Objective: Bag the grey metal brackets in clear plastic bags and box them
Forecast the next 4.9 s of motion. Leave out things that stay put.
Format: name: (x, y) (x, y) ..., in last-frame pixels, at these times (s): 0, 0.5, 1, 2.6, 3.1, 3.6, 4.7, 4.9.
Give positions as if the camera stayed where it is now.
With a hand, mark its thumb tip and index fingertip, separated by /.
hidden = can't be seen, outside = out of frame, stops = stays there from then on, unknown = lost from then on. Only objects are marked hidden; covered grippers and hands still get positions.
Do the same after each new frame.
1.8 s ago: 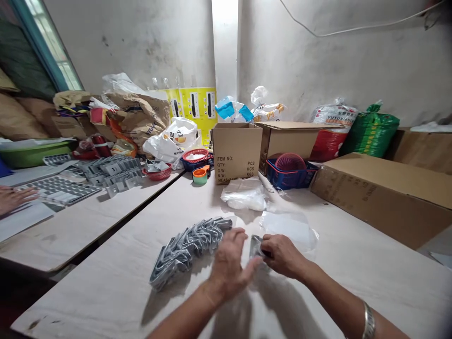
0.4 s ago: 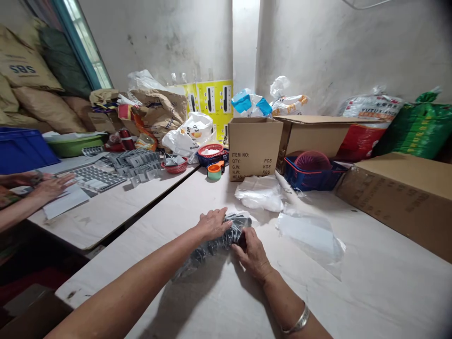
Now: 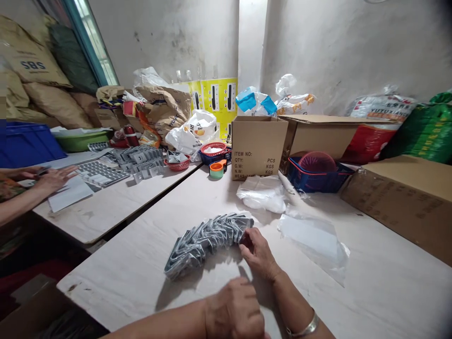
left hand: (266, 330)/(253, 320) outside outside outside outside outside/(277, 335) (190, 264)/(182, 225) (197, 260)/(197, 227)
right hand: (244, 245)/(242, 238) (250, 232)/(237, 227) (245, 234)/(234, 235) (230, 249)/(217, 246) (225, 256)/(204, 253) (235, 239)/(223, 225) (236, 238)/(240, 231) (224, 240)/(227, 230)

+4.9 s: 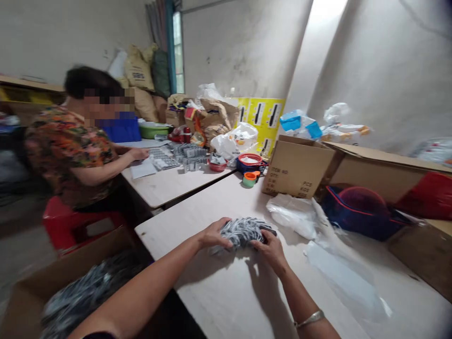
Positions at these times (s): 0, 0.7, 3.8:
nested row of bagged grey brackets: (244, 232) (256, 274) (143, 289)
left hand: (233, 245)/(234, 220) (255, 307)/(245, 252) (135, 324)/(133, 294)

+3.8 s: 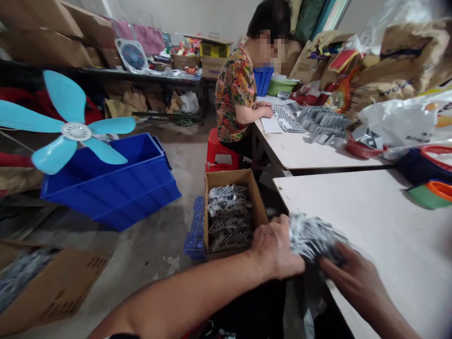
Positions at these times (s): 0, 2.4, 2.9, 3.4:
nested row of bagged grey brackets: (314, 239) (234, 218) stops
left hand: (301, 259)/(289, 230) (220, 217)/(222, 214) (237, 210)/(239, 209) (242, 209)/(246, 210)
right hand: (325, 256)/(332, 266) (240, 228)/(240, 222) (240, 231)/(238, 221) (242, 227)/(237, 219)

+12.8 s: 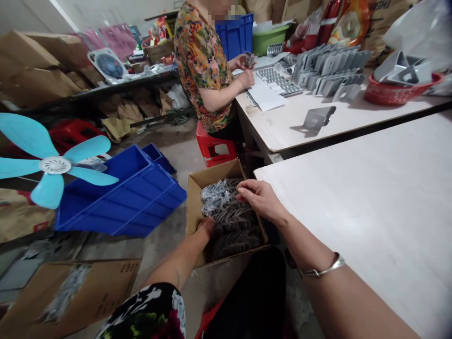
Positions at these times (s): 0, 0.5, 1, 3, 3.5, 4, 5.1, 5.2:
nested row of bagged grey brackets: hidden (232, 217) hidden (231, 220) (232, 220) (224, 238) hidden hidden
right hand: (239, 189)/(236, 192) (238, 192)/(234, 193) (237, 192)/(234, 194) (237, 194)/(234, 197) (237, 194)/(234, 196) (243, 210)/(244, 215) unknown

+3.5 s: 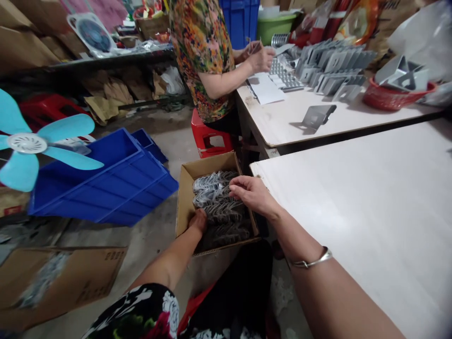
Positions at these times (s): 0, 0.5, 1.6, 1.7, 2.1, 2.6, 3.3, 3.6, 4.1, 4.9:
nested row of bagged grey brackets: (225, 212) (216, 230) hidden hidden hidden hidden hidden hidden hidden hidden
bare grey metal bracket: (318, 116) (318, 116) (318, 116) (318, 116) (326, 104) (444, 200) outside stops
right hand: (231, 187)/(228, 188) (237, 203)/(238, 208) unknown

